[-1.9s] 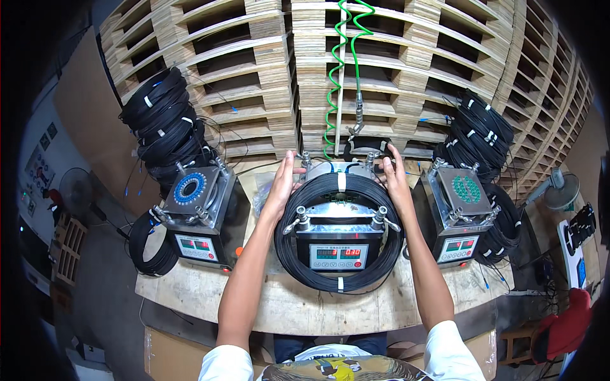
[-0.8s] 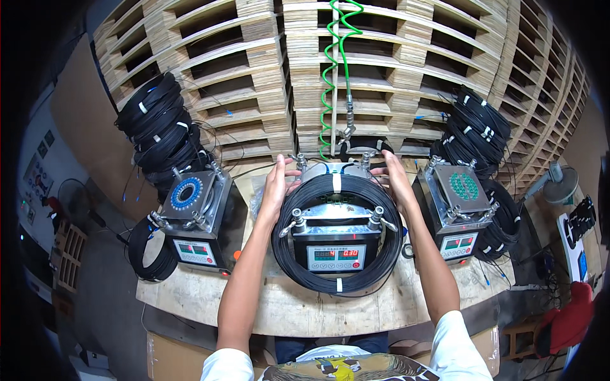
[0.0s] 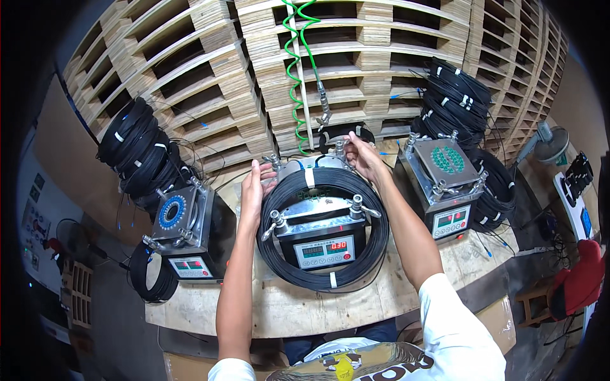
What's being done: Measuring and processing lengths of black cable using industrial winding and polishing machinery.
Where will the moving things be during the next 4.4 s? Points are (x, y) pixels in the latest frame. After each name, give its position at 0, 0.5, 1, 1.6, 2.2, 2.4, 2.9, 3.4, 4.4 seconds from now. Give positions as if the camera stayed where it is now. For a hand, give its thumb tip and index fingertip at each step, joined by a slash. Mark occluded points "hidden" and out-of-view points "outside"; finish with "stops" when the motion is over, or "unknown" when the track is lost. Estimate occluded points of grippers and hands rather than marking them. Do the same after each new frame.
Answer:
metal clamp lever: (274, 160) (274, 160) (274, 160) (284, 157) (285, 157) (287, 157) (286, 158) (280, 161) (280, 161)
left hand: (255, 160)/(273, 166) (258, 159)/(276, 165) (262, 160)/(277, 163) (271, 148)/(279, 150) (274, 126)/(282, 135) (274, 143)/(287, 144) (284, 138)/(306, 150) (273, 207)/(264, 204) (277, 231)/(272, 235)
right hand: (351, 134)/(349, 144) (348, 134)/(352, 137) (333, 128)/(328, 147) (363, 151)/(360, 147) (364, 155)/(360, 155) (367, 155)/(363, 154) (366, 158)/(362, 156) (381, 155)/(378, 148) (377, 205)/(382, 203)

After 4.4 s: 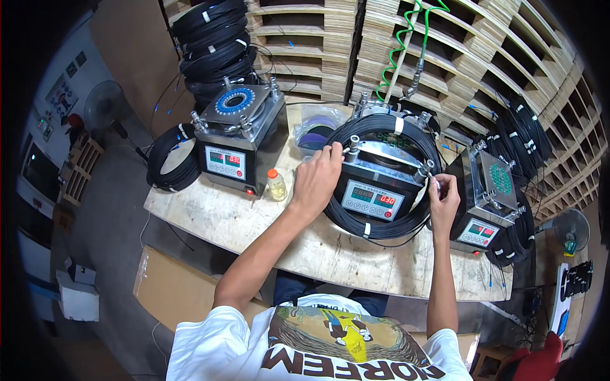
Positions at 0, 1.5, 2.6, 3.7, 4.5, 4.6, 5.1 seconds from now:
left hand: (340, 157)/(333, 159) (360, 160)/(341, 120) (361, 154)/(342, 120) (386, 119)/(379, 114) (337, 88)/(339, 86) (317, 87)/(322, 82) (395, 110)/(395, 104)
right hand: (433, 179)/(437, 180) (424, 187)/(434, 182) (407, 110)/(414, 106) (406, 124)/(412, 121) (441, 112)/(440, 111) (453, 114)/(451, 113) (398, 115)/(403, 101)

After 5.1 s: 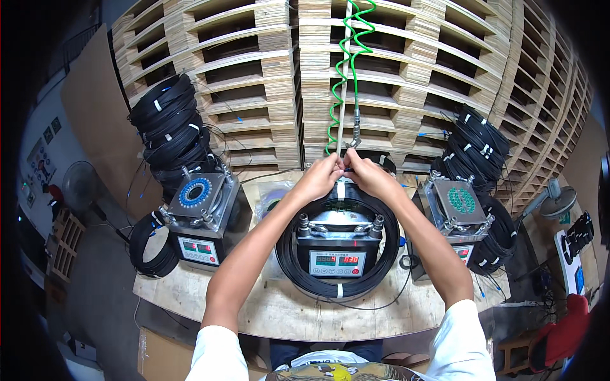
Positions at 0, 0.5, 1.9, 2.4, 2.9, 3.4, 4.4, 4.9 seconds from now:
coil of black cable: (337, 240) (339, 241) (338, 233) (325, 310) (319, 335) (319, 331) stops
square metal fixture plate with green connectors: (341, 206) (341, 206) (341, 206) (341, 206) (341, 206) (341, 206) (343, 197) (344, 173)
left hand: (341, 172)/(340, 166) (352, 189)/(340, 176) (332, 195)/(326, 177) (318, 267)/(312, 249) (312, 302)/(305, 290) (312, 298)/(306, 289) (312, 197)/(309, 193) (320, 188)/(315, 171)
right hand: (344, 177)/(346, 162) (347, 178)/(349, 176) (363, 198)/(360, 173) (349, 269)/(343, 247) (327, 300)/(331, 287) (329, 298)/(333, 286) (378, 181)/(375, 186) (370, 154)/(374, 161)

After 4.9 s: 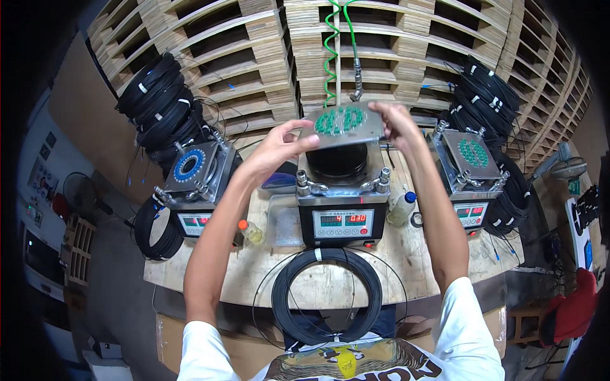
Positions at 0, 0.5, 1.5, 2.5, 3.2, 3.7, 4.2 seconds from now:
square metal fixture plate with green connectors: (341, 125) (317, 110) (303, 113) stops
metal spray gun on green hose: (357, 83) (357, 83) (357, 83) (354, 85) (375, 161) (406, 160) (368, 113)
left hand: (316, 143)/(311, 127) (297, 144)/(299, 138) (301, 145)/(287, 159) (294, 151)/(289, 154) (300, 147)/(291, 155) (296, 144)/(288, 149) (296, 143)/(285, 151)
right hand: (369, 104)/(375, 112) (334, 85)/(338, 100) (314, 81)/(325, 87) (349, 93)/(356, 92) (355, 170)/(354, 152) (388, 167)/(386, 149) (341, 118)/(338, 101)

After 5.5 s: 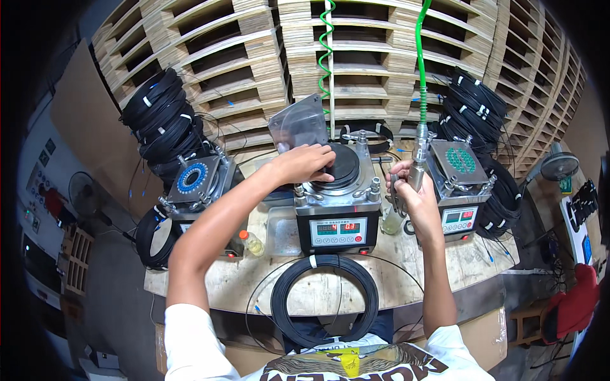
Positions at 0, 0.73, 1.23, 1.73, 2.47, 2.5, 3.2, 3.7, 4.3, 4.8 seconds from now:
metal spray gun on green hose: (413, 174) (406, 143) (384, 153) (384, 158) (419, 164) (419, 164) (363, 92) (350, 90) (345, 98) (345, 98)
round black polishing pad: (338, 163) (318, 134) (315, 136) (315, 138) (334, 162) (334, 162) stops
left hand: (332, 182)/(326, 166) (310, 146)/(311, 136) (308, 145)/(307, 135) (307, 146)/(306, 135) (320, 180)/(332, 166) (320, 180)/(332, 166) (292, 152)/(281, 144) (291, 160)/(283, 167) (288, 152)/(276, 167) (290, 155)/(276, 168)
right hand: (399, 183)/(394, 172) (385, 148)/(381, 137) (367, 159)/(364, 153) (367, 166)/(365, 156) (403, 167)/(401, 150) (402, 168)/(400, 151) (351, 94)/(353, 97) (341, 93)/(352, 96) (397, 179)/(406, 162) (395, 216)/(408, 202)

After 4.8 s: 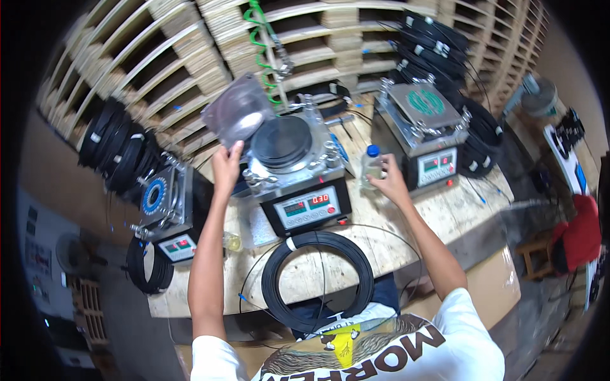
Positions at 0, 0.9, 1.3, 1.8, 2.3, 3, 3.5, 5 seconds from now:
square metal fixture plate with green connectors: (238, 111) (242, 109) (244, 109) (241, 111) (239, 111) (231, 112) (234, 112) (277, 110)
plastic bottle with blue cap: (372, 170) (275, 135) (280, 111) (266, 134) (296, 122) (362, 150) (369, 179) (365, 183)
left hand: (240, 142)/(231, 159) (245, 141)/(241, 152) (248, 141)/(243, 152) (244, 140)/(237, 157) (243, 141)/(236, 157) (232, 141)/(223, 160) (236, 142)/(228, 158) (247, 129)/(239, 118)
right hand: (367, 176)/(378, 159) (297, 124)/(273, 122) (302, 99)/(284, 95) (289, 124)/(269, 124) (325, 114)/(303, 104) (355, 160)/(365, 133) (361, 188)/(374, 157) (308, 95)/(309, 80)

